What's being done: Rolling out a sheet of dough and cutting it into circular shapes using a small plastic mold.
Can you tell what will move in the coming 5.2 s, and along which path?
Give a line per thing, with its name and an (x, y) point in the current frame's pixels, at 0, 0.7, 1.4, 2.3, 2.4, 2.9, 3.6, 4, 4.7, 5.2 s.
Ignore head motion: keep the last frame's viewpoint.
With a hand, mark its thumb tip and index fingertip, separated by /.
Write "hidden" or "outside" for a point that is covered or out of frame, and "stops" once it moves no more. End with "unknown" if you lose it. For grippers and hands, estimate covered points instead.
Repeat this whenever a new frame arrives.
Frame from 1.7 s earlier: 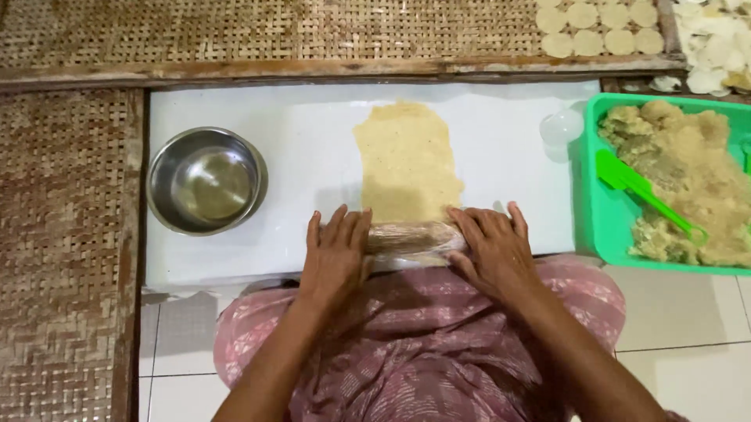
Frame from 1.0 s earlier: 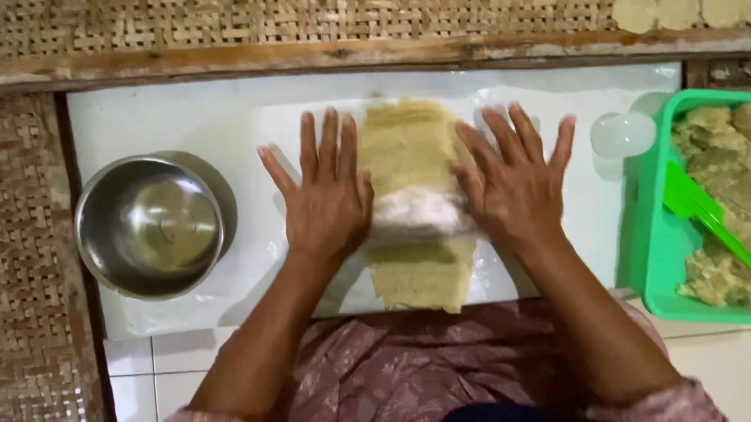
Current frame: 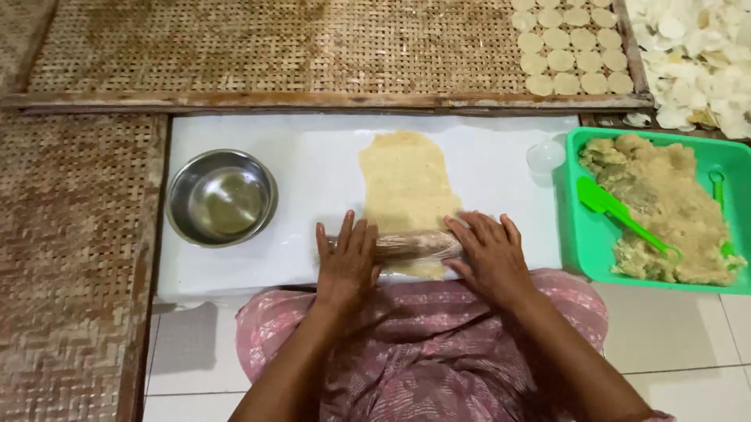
plastic-wrapped rolling pin: (413, 246) (409, 193) (405, 142) (404, 201) (402, 192) (400, 143) (397, 124) (395, 110) (398, 144) (400, 162)
left hand: (379, 271)/(372, 228) (393, 192)/(372, 150) (357, 103)/(359, 63) (365, 228)/(359, 190) (365, 218)/(359, 180) (380, 133)/(364, 92) (370, 90)/(361, 60) (363, 70)/(359, 39) (376, 128)/(359, 92) (380, 181)/(358, 149)
right hand: (446, 262)/(447, 220) (433, 173)/(435, 145) (429, 100)/(434, 80) (442, 218)/(439, 180) (438, 210)/(437, 173) (425, 115)/(426, 86) (420, 81)/(423, 59) (416, 61)/(420, 43) (418, 114)/(424, 93) (420, 167)/(434, 129)

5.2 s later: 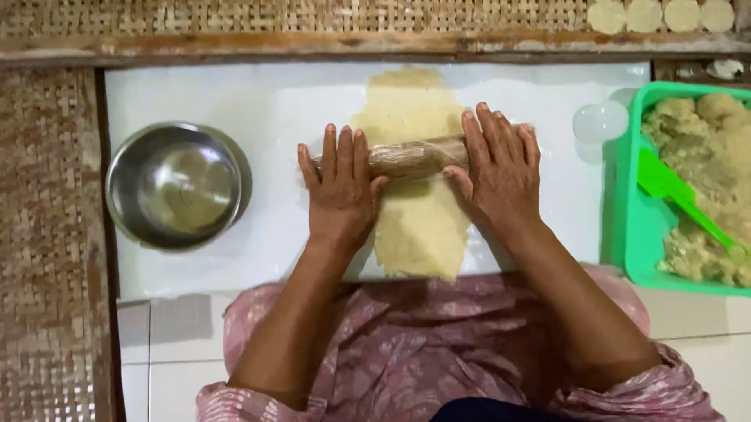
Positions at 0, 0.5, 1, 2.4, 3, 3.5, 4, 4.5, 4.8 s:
plastic-wrapped rolling pin: (415, 157) (426, 206) (426, 241) (426, 244) (427, 205) (427, 176) (425, 233) (426, 246) (414, 200)
left hand: (387, 179)/(359, 135) (363, 217)/(370, 180) (403, 256)/(379, 205) (374, 265)/(372, 227) (405, 194)/(383, 141) (360, 116)/(367, 56) (394, 232)/(370, 190) (376, 268)/(379, 239) (386, 220)/(366, 182)
right hand: (443, 168)/(465, 114) (484, 227)/(478, 182) (455, 247)/(470, 195) (474, 267)/(472, 226) (460, 185)/(458, 150) (463, 117)/(481, 116) (457, 233)/(469, 189) (477, 262)/(478, 239) (439, 220)/(450, 163)

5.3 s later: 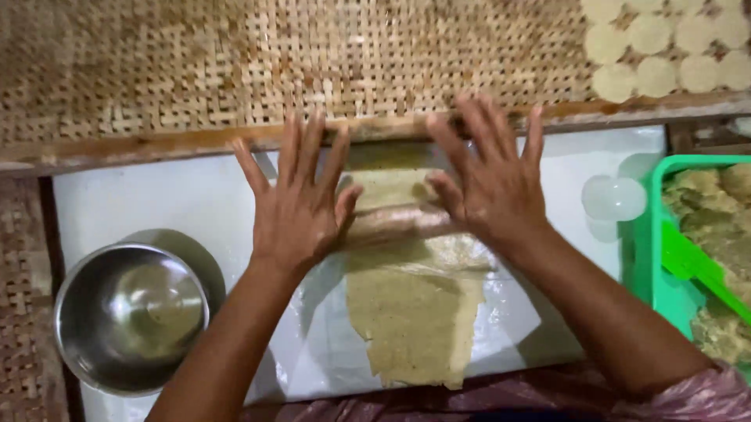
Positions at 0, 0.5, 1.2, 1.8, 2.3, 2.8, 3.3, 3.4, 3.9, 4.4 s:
plastic-wrapped rolling pin: (399, 224) (403, 221) (423, 278) (416, 201) (409, 172) (416, 180) (424, 244) (430, 253) (423, 298) (418, 237)
left hand: (360, 185)/(346, 128) (334, 138)/(324, 85) (360, 292)/(362, 269) (386, 180)/(358, 119) (363, 110)/(340, 47) (379, 157)/(345, 96) (366, 258)/(364, 236) (363, 272)/(366, 241) (407, 308)/(378, 253) (352, 168)/(343, 112)
right hand: (434, 180)/(434, 115) (436, 147)/(450, 84) (476, 299)/(474, 255) (462, 164)/(463, 112) (453, 104)/(460, 46) (455, 149)/(462, 90) (478, 258)/(476, 219) (489, 274)/(492, 231) (456, 304)/(477, 238) (448, 169)/(453, 117)

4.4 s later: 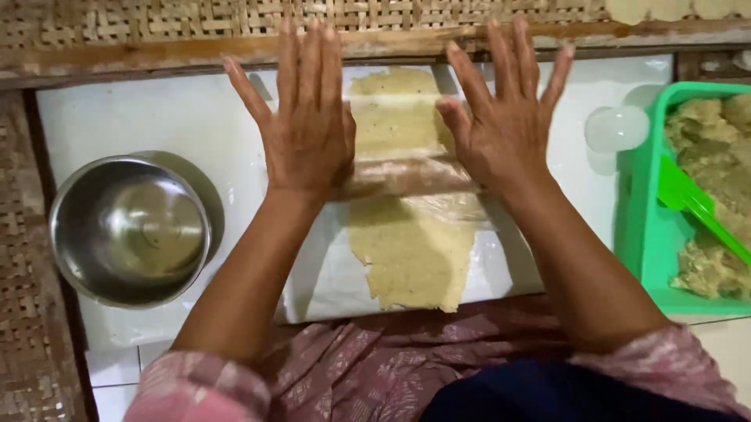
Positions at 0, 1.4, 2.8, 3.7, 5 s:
plastic-wrapped rolling pin: (406, 177) (408, 286) (404, 285) (407, 186) (410, 244)
left hand: (338, 98)/(329, 29) (377, 297)/(360, 263) (367, 299)/(354, 255) (383, 164)/(357, 94) (348, 253)/(348, 225)
right hand: (442, 101)/(452, 46) (450, 303)/(460, 252) (444, 305)/(453, 257) (449, 158)/(445, 109) (458, 264)/(461, 214)

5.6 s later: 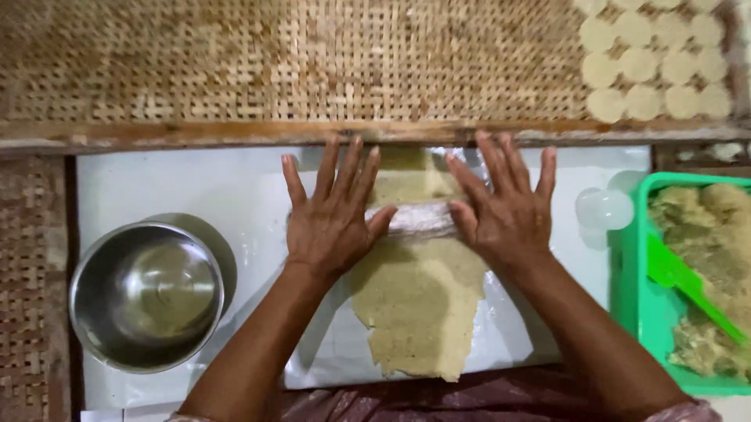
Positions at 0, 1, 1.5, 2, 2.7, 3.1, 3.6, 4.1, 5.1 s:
plastic-wrapped rolling pin: (415, 219) (415, 188) (414, 190) (417, 220) (434, 249) (436, 288) (435, 326) (438, 327) (436, 343)
left hand: (393, 207)/(376, 150) (375, 135)/(371, 84) (373, 123)/(367, 68) (390, 200)/(356, 160) (400, 192)/(377, 140) (397, 265)/(367, 231) (414, 315)/(378, 260) (403, 287)/(376, 241) (398, 323)/(375, 282)
right hand: (451, 200)/(450, 156) (453, 130)/(452, 94) (451, 123)/(452, 83) (455, 206)/(464, 159) (477, 186)/(487, 140) (492, 255)/(484, 220) (481, 309)/(484, 272) (484, 280)/(479, 243) (498, 314)/(489, 273)

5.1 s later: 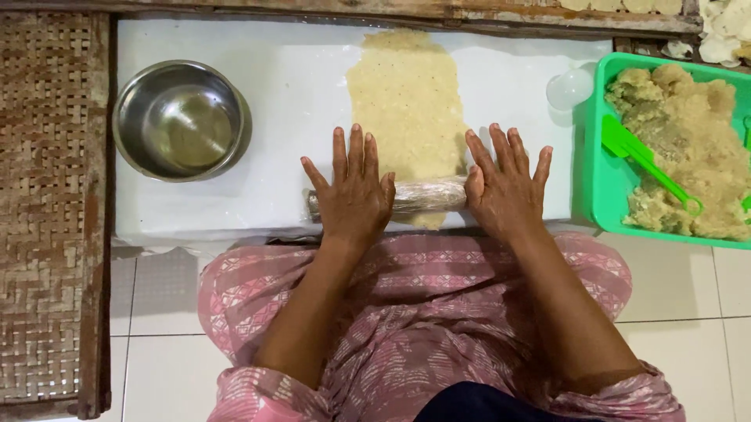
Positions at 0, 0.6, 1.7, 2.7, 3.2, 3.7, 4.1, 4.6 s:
plastic-wrapped rolling pin: (420, 196) (421, 192) (418, 151) (414, 179) (409, 111) (409, 121) (402, 169) (407, 118)
left hand: (387, 172)/(368, 137) (389, 175)/(369, 139) (387, 80)/(370, 27) (390, 196)/(369, 147) (378, 81)/(364, 24) (371, 67)/(358, 8) (369, 192)/(354, 142) (380, 139)/(359, 88)
right hand: (477, 170)/(472, 136) (479, 174)/(479, 135) (451, 87)/(464, 72) (443, 196)/(457, 144) (451, 70)/(452, 50) (446, 71)/(455, 34) (439, 187)/(440, 143) (433, 135)/(451, 77)

